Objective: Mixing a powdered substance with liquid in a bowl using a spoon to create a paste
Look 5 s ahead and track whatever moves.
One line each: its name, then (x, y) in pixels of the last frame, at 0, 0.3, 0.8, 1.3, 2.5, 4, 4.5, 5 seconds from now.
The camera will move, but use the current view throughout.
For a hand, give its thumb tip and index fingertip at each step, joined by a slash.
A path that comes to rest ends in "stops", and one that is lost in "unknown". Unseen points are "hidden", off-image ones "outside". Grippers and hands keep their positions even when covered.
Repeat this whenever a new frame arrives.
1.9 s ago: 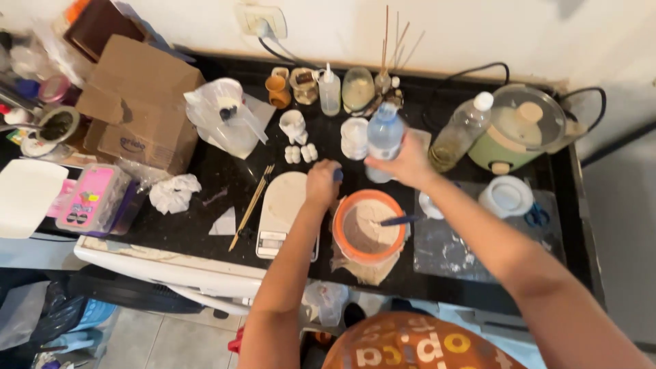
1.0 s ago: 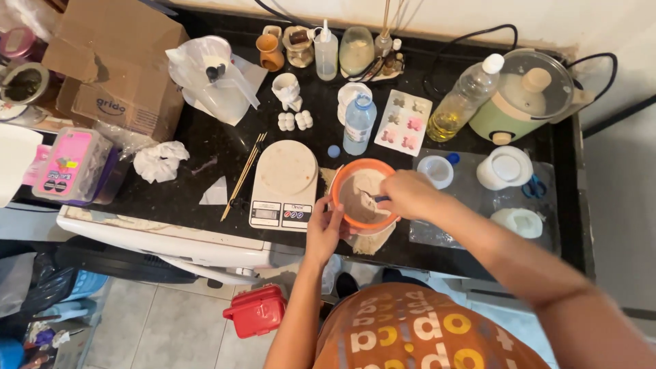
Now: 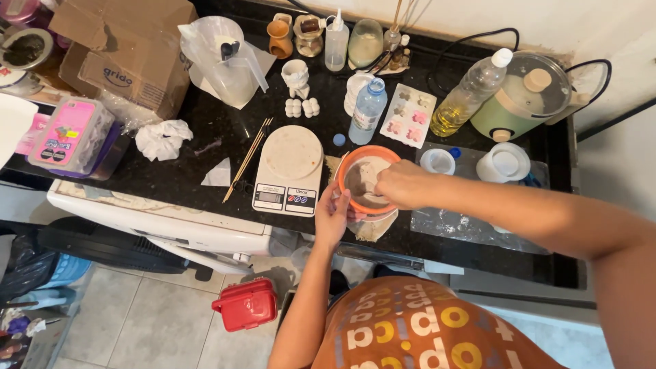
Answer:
light blue plastic water bottle: (367, 113) (367, 113) (367, 113) (367, 113) (367, 113) (435, 176) (437, 146) (374, 108)
orange-rimmed mixing bowl: (370, 180) (372, 186) (372, 185) (376, 185) (377, 183) (377, 183) (379, 181) (398, 178)
spoon with dark blue handle: (377, 191) (374, 166) (388, 172) (388, 199) (394, 193) (403, 193) stops
left hand: (346, 191)/(340, 179) (352, 201)/(342, 186) (363, 208)/(341, 191) (374, 209)/(347, 191) (372, 206)/(346, 189) (367, 206)/(344, 192) (368, 207)/(345, 191) (309, 167)/(263, 133)
right hand: (387, 199)/(391, 197) (385, 174)/(385, 172) (406, 188)/(410, 188) (391, 202)/(393, 203) (407, 204)/(410, 203) (442, 193)/(421, 157) (423, 159)/(426, 107) (364, 112)/(381, 78)

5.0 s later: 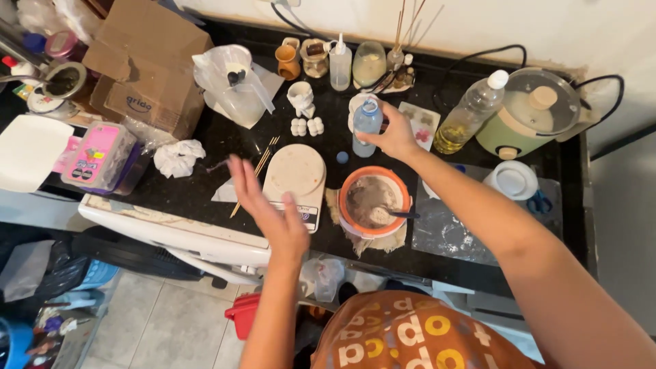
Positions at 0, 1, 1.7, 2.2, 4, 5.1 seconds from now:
left hand: (288, 191)/(245, 161) (350, 209)/(348, 206) (345, 206)/(333, 221) (352, 211)/(354, 220) (351, 217)/(352, 222) (352, 222)/(350, 223)
right hand: (356, 133)/(373, 101) (389, 201)/(388, 207) (400, 191)/(391, 187) (388, 196)/(394, 201) (528, 365)/(450, 346) (390, 207)/(396, 211)

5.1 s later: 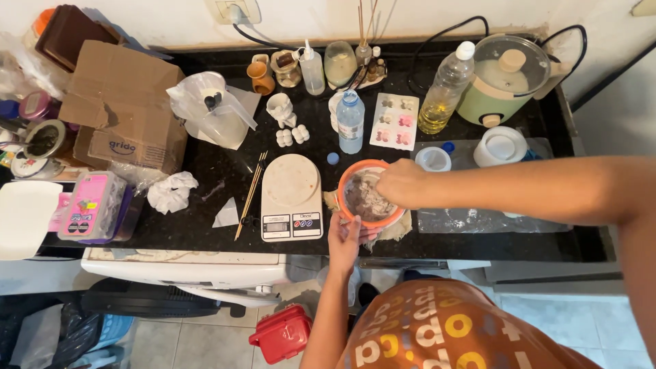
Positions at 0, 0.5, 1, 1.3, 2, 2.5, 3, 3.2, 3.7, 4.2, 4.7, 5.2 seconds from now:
spoon with dark blue handle: hidden (396, 196) (385, 185) (379, 184) (366, 182) (356, 181) (368, 179) (385, 175) (377, 168) (377, 191) (381, 170) (376, 191)
left hand: (356, 216)/(353, 218) (361, 216)/(358, 218) (357, 217)/(354, 217) (356, 213)/(354, 214) (357, 213)/(354, 215) (354, 209)/(353, 211) (357, 210)/(356, 211) (359, 209)/(358, 215) (358, 205)/(358, 209) (365, 203)/(364, 208) (365, 202)/(364, 205) (363, 207)/(361, 209)
right hand: (390, 195)/(397, 197) (399, 197)/(404, 198) (392, 188)/(393, 188) (379, 194)/(383, 196) (382, 202)/(393, 205) (369, 186)/(380, 188) (368, 186)/(367, 182) (381, 179)/(378, 175) (378, 169)/(375, 167) (381, 192)/(377, 191) (382, 171)/(381, 167) (379, 194)/(376, 193)

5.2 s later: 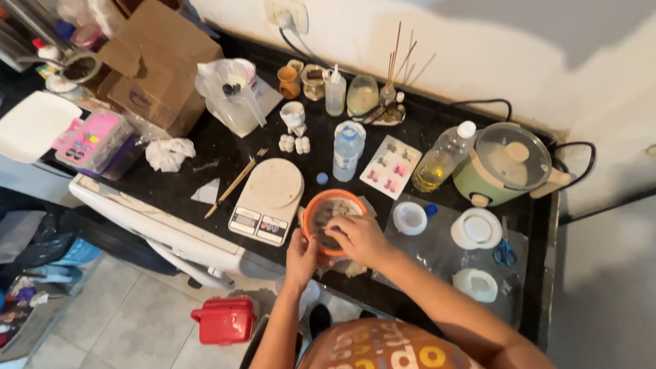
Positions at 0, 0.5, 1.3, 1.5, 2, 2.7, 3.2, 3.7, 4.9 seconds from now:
light blue plastic water bottle: (347, 154) (347, 154) (347, 154) (347, 154) (347, 154) (347, 154) (368, 150) (380, 210) (371, 205)
spoon with dark blue handle: (333, 229) (356, 225) (336, 214) (357, 205) (334, 214) (340, 252) stops
left hand: (318, 237)/(317, 238) (315, 237)/(314, 238) (313, 239)/(313, 242) (317, 243)/(315, 245) (315, 244)/(312, 246) (314, 241)/(313, 243) (313, 243)/(312, 247) (310, 244)/(308, 248) (310, 245)/(307, 249)
right hand: (329, 233)/(327, 230) (352, 227)/(351, 225) (329, 215)/(332, 213) (343, 204)/(351, 208) (324, 217)/(325, 213) (353, 191)/(366, 163) (343, 152)/(369, 122) (371, 222)/(349, 196) (360, 220)/(345, 187)

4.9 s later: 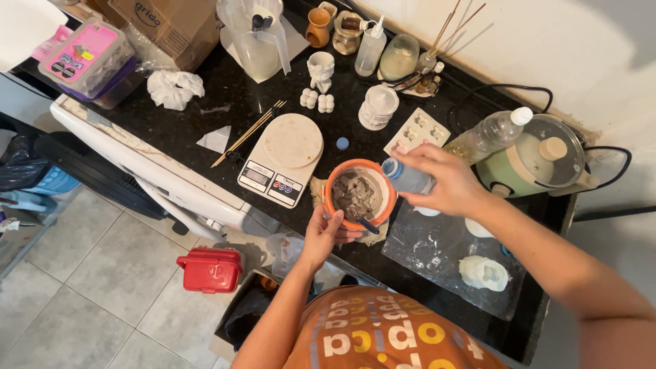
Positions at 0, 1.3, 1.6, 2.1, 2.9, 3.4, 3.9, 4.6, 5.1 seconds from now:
light blue plastic water bottle: (413, 178) (379, 123) stops
spoon with dark blue handle: (366, 223) (375, 185) (360, 187) (363, 203) (354, 207) (366, 182) (394, 201) (379, 190) (379, 214)
left hand: (339, 212)/(334, 216) (341, 210)/(340, 214) (339, 210)/(336, 213) (338, 209)/(337, 213) (342, 208)/(340, 209) (342, 214)/(340, 216) (352, 212)/(349, 214) (343, 217)/(343, 215) (342, 218)/(343, 215)
right hand: (405, 194)/(396, 156) (369, 190)/(368, 183) (355, 188)/(355, 182) (361, 207)/(356, 202) (355, 208)/(348, 204) (363, 185)/(368, 180) (392, 189)/(394, 195) (375, 186)/(377, 181) (374, 212)/(374, 207)

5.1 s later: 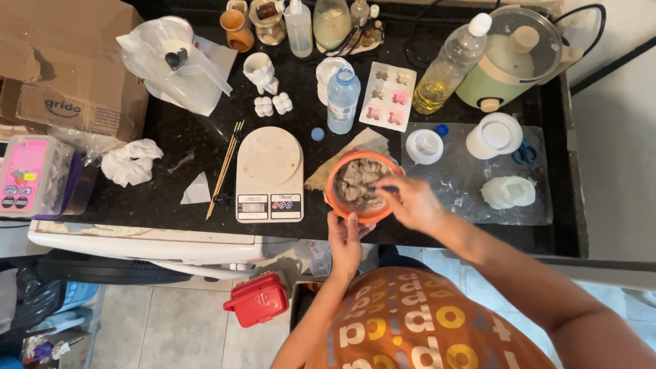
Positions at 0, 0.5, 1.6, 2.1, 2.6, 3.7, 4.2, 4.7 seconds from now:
spoon with dark blue handle: (385, 189) (400, 176) (384, 200) (383, 197) (398, 185) (393, 183) (392, 198) (385, 207)
left hand: (352, 211)/(352, 207) (356, 216)/(353, 211) (358, 217)/(356, 212) (361, 216)/(361, 211) (366, 214)/(363, 210) (356, 213)/(354, 210) (359, 214)/(357, 212) (354, 208)/(351, 211)
right hand: (380, 193)/(377, 187) (393, 184)/(391, 178) (388, 212)/(383, 208) (387, 208)/(380, 206) (395, 177)/(400, 180) (384, 188)/(383, 182) (385, 199)/(383, 193) (380, 217)/(382, 205)

